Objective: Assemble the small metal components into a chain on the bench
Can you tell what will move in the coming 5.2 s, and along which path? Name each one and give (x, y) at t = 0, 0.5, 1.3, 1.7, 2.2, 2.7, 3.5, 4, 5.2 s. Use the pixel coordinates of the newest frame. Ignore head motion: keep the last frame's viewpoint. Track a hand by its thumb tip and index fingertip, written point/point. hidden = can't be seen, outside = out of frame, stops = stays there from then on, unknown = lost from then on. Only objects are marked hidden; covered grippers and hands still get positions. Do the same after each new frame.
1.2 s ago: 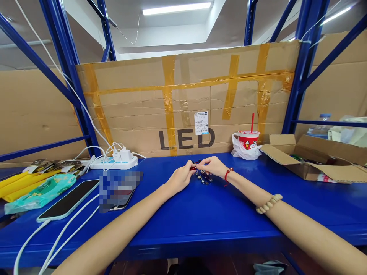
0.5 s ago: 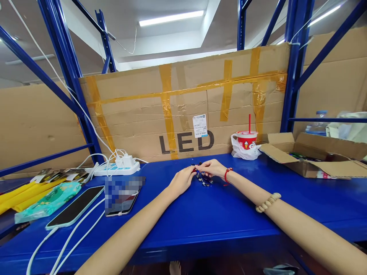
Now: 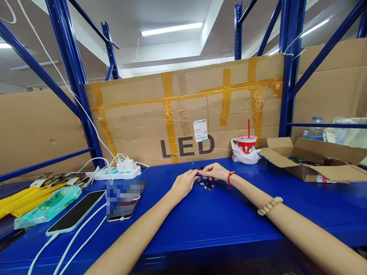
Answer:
left hand: (198, 176)/(199, 175) (198, 179)/(199, 181) (198, 182)/(197, 184) (198, 181)/(196, 182) (195, 177)/(194, 177) (198, 177)/(198, 178) (197, 178)/(197, 177) stops
right hand: (198, 174)/(202, 177) (200, 179)/(203, 182) (197, 184)/(199, 183) (196, 181)/(199, 182) (197, 173)/(198, 176) (197, 174)/(201, 179) (196, 174)/(201, 181) (194, 176)/(201, 181) (195, 171)/(201, 179)

